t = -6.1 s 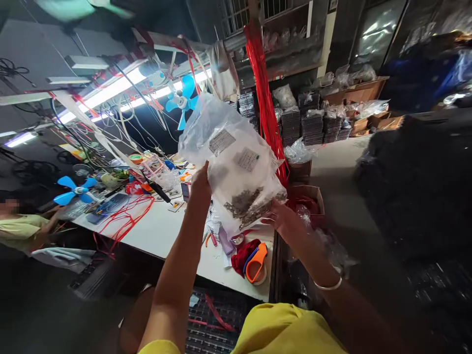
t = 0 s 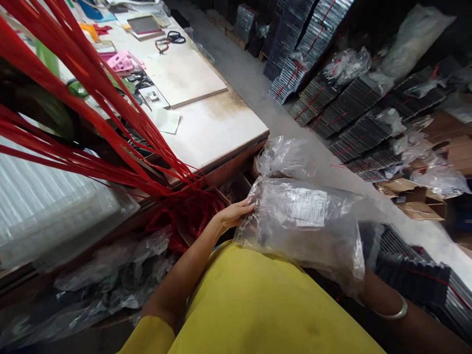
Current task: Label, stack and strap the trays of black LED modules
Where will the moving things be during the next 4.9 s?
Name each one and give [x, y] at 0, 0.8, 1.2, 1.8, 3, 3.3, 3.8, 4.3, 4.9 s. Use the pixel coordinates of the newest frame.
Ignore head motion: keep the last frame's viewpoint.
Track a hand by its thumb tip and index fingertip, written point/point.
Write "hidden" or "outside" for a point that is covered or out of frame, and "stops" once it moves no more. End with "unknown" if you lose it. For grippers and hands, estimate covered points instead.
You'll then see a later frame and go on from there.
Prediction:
clear plastic bag with white label: [302, 226] [308, 224] [288, 208] [281, 211] [277, 218] [283, 212] [292, 149] [300, 147] [298, 156]
left hand: [257, 208]/[263, 197] [252, 203]/[261, 192] [254, 207]/[256, 191] [244, 204]/[243, 185] [242, 207]/[244, 188] [254, 206]/[258, 195] [288, 144]/[276, 138] [280, 145]/[281, 139] [279, 148]/[278, 139]

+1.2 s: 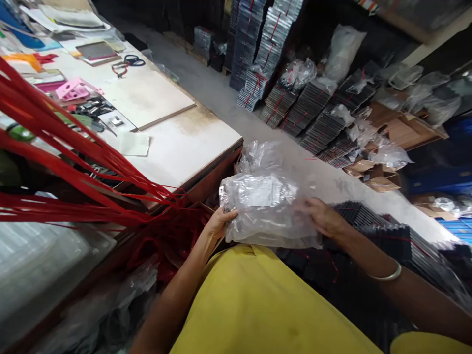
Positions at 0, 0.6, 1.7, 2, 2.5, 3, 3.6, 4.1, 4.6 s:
clear plastic bag with white label: [269, 208] [263, 212] [261, 220] [267, 212] [267, 151] [273, 148] [273, 157] [273, 159] [275, 156]
left hand: [239, 214]/[239, 198] [229, 213]/[226, 195] [228, 217]/[227, 198] [239, 213]/[242, 201] [260, 149]/[250, 145] [255, 151]/[254, 145] [254, 154]/[251, 146] [258, 158]/[252, 143] [256, 158]/[253, 142]
right hand: [298, 197]/[293, 200] [293, 208]/[293, 209] [271, 218]/[270, 221] [286, 200]/[282, 205] [258, 152]/[258, 153] [271, 150]/[267, 146] [269, 163]/[263, 163] [266, 162]/[260, 155] [274, 156]/[265, 155]

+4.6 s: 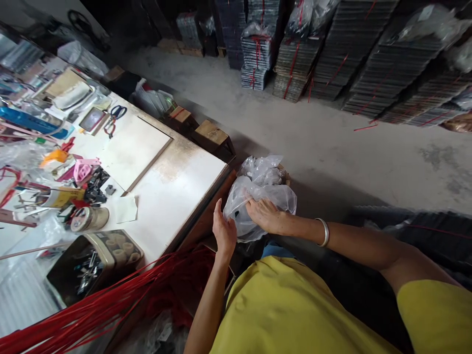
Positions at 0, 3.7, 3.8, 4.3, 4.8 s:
clear plastic bag with white label: [260, 206] [274, 211] stops
left hand: [229, 220]/[220, 199] [254, 196]/[251, 192] [252, 195]/[249, 191] [243, 196]/[236, 190] [241, 196]/[235, 192]
right hand: [257, 211]/[246, 206] [258, 184]/[254, 186] [258, 184]/[254, 186] [252, 179]/[252, 180] [255, 191]/[251, 174]

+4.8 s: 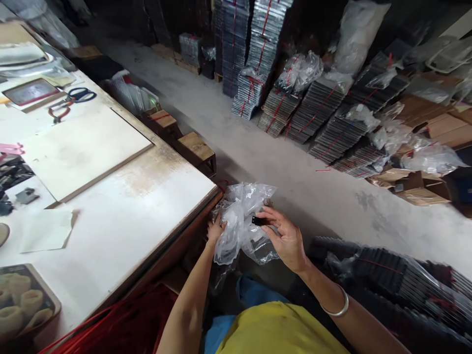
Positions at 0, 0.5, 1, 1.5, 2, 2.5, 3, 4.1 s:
small black LED module: [259, 220] [263, 227] [264, 230] [263, 239] outside hidden hidden hidden
right hand: [264, 226]/[263, 207] [268, 235]/[267, 217] [268, 237]/[267, 222] [268, 245]/[266, 227] outside unknown

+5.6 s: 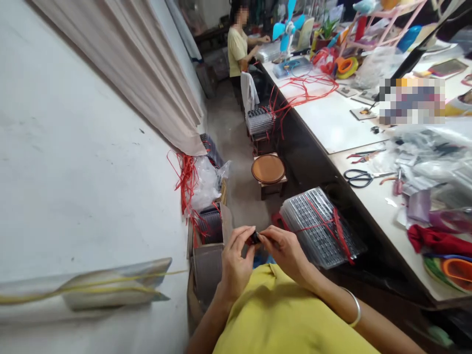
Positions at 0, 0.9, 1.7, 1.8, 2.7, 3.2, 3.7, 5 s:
small black LED module: [254, 238] [246, 134] [275, 102] [279, 101] [303, 100] [304, 102] stops
left hand: [251, 239]/[255, 227] [244, 139]/[245, 131] [271, 104]/[276, 98] [277, 103]/[282, 99] [301, 100]/[303, 104] [304, 102]/[306, 106] [305, 102]/[309, 103] [309, 97]/[309, 106]
right hand: [259, 236]/[255, 240] [249, 133]/[249, 142] [276, 101]/[271, 109] [282, 99]/[276, 107] [308, 100]/[307, 98] [307, 102]/[306, 101] stops

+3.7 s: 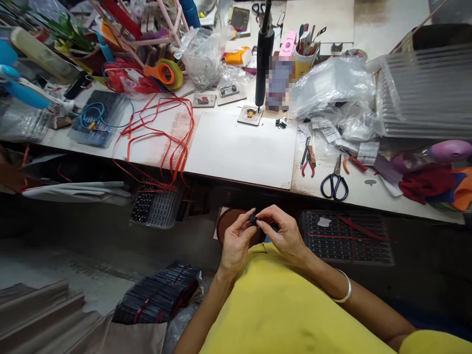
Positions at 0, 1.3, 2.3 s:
small black LED module: [254, 219] [262, 225] [270, 223]
left hand: [257, 226]/[254, 210] [260, 222]/[265, 221] [268, 224]/[271, 214]
right hand: [260, 222]/[258, 221] [268, 222]/[265, 227] [276, 230]/[271, 229]

